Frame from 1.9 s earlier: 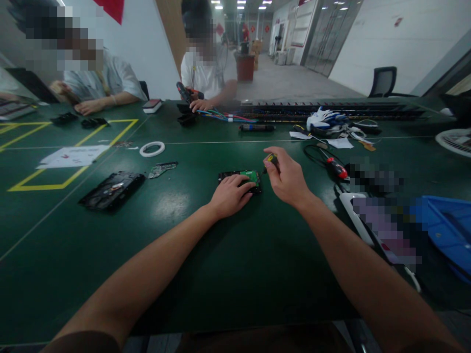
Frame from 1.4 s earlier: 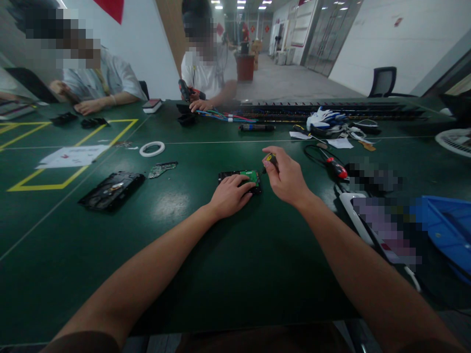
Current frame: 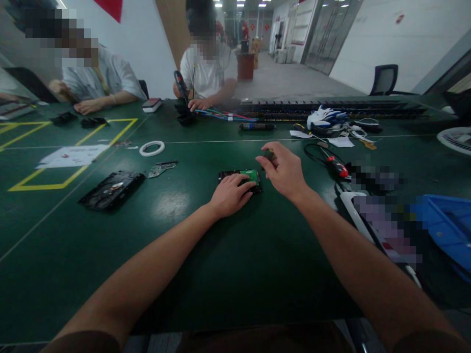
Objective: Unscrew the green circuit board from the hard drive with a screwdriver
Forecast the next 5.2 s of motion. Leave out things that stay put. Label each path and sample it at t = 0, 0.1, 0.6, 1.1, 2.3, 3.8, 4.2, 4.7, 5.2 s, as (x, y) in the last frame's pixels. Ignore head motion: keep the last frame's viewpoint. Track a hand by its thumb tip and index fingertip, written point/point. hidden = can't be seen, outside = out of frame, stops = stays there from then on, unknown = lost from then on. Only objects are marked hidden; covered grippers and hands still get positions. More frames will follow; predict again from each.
yellow and black screwdriver: (269, 157) (269, 157) (270, 157) (270, 157) (270, 157) (265, 157) (265, 158) (262, 162) (260, 165)
right hand: (258, 158)/(262, 153) (256, 158)/(262, 153) (258, 158)/(263, 153) (259, 158)/(264, 153) (262, 158)/(265, 153) (256, 161)/(260, 155) (257, 158)/(263, 154) (252, 163)/(261, 164) (258, 167)/(260, 165)

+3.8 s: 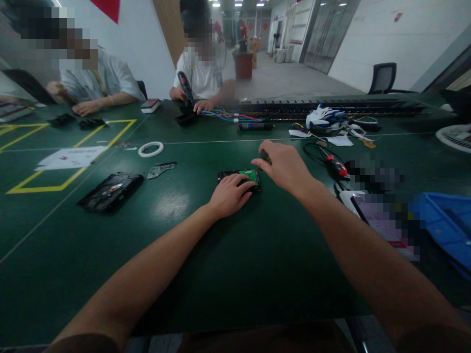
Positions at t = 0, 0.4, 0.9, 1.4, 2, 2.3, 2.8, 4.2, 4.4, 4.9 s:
right hand: (255, 161)/(259, 155) (256, 158)/(262, 154) (251, 163)/(261, 164) (257, 167)/(260, 165) (260, 165)/(254, 161) (261, 164)/(256, 158) (264, 165)/(255, 161) (254, 163)/(259, 158) (259, 166)/(255, 161) (259, 166)/(256, 157)

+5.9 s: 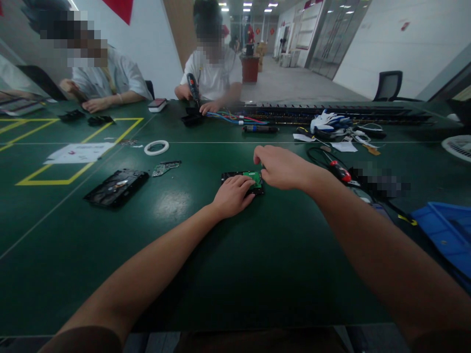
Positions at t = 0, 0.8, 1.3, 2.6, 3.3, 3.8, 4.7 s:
right hand: (262, 170)/(257, 162) (260, 164)/(268, 160) (259, 162)/(261, 155) (260, 163)/(262, 159) (266, 166)/(260, 165) (260, 160)/(267, 160) (261, 164)/(266, 159)

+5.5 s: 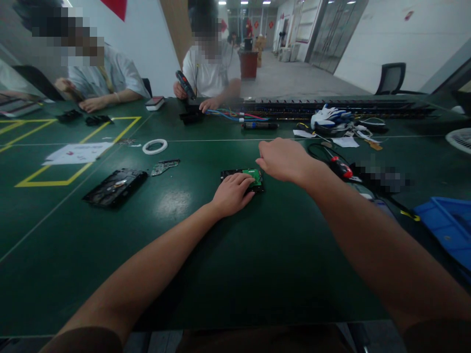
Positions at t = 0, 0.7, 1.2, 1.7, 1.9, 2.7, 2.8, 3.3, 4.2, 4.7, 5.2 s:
right hand: (259, 160)/(263, 156) (257, 162)/(263, 156) (259, 160)/(262, 155) (257, 162)/(260, 154) (262, 163)/(262, 157) (262, 168)/(254, 161) (262, 165)/(258, 158) (260, 163)/(262, 157) (260, 159)/(266, 153) (261, 159)/(266, 155) (260, 161)/(264, 158)

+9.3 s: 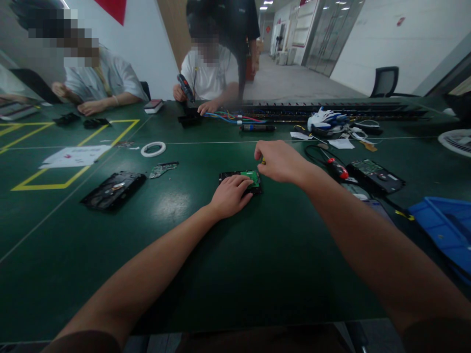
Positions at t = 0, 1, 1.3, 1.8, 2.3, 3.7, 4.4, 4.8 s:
yellow and black screwdriver: (263, 162) (262, 161) (261, 161) (260, 161) (261, 160) (263, 158) (271, 170) (275, 175)

